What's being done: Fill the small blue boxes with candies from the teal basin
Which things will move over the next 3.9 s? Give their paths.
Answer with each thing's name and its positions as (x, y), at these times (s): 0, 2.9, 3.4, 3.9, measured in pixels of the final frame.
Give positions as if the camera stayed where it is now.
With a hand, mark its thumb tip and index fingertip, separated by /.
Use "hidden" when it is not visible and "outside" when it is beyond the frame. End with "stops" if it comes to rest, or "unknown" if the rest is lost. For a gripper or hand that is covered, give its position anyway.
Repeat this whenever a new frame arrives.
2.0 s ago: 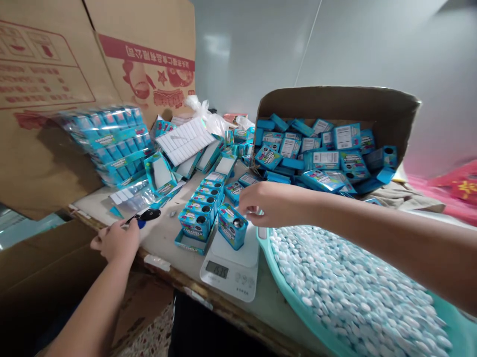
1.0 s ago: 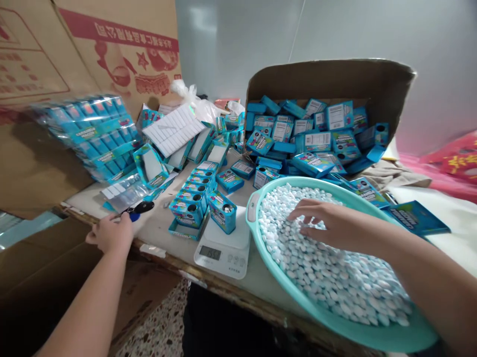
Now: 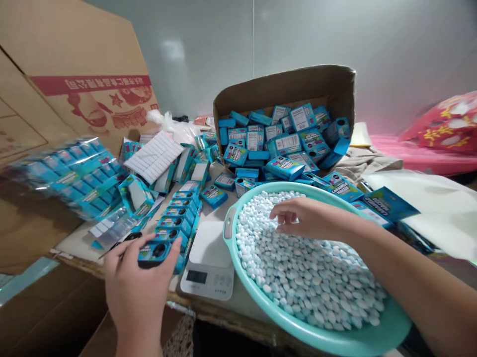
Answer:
small blue candy box: (154, 253) (155, 257) (155, 257) (144, 254)
left hand: (174, 242)/(155, 235) (173, 254)/(141, 250) (174, 255)/(143, 251) (184, 279)/(156, 251)

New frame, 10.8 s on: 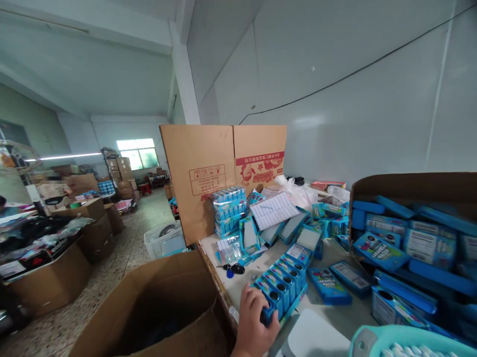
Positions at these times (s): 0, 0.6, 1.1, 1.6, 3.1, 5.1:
left hand: (269, 310)/(269, 309) (270, 307)/(271, 308) (285, 320)/(285, 305) outside (279, 305)/(273, 296) (287, 301)/(288, 299)

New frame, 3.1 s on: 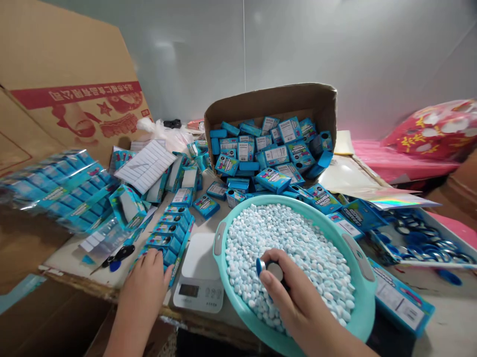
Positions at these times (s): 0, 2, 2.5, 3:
left hand: (167, 262)/(162, 258) (172, 254)/(173, 251) (172, 248)/(176, 246) (259, 311)/(255, 290)

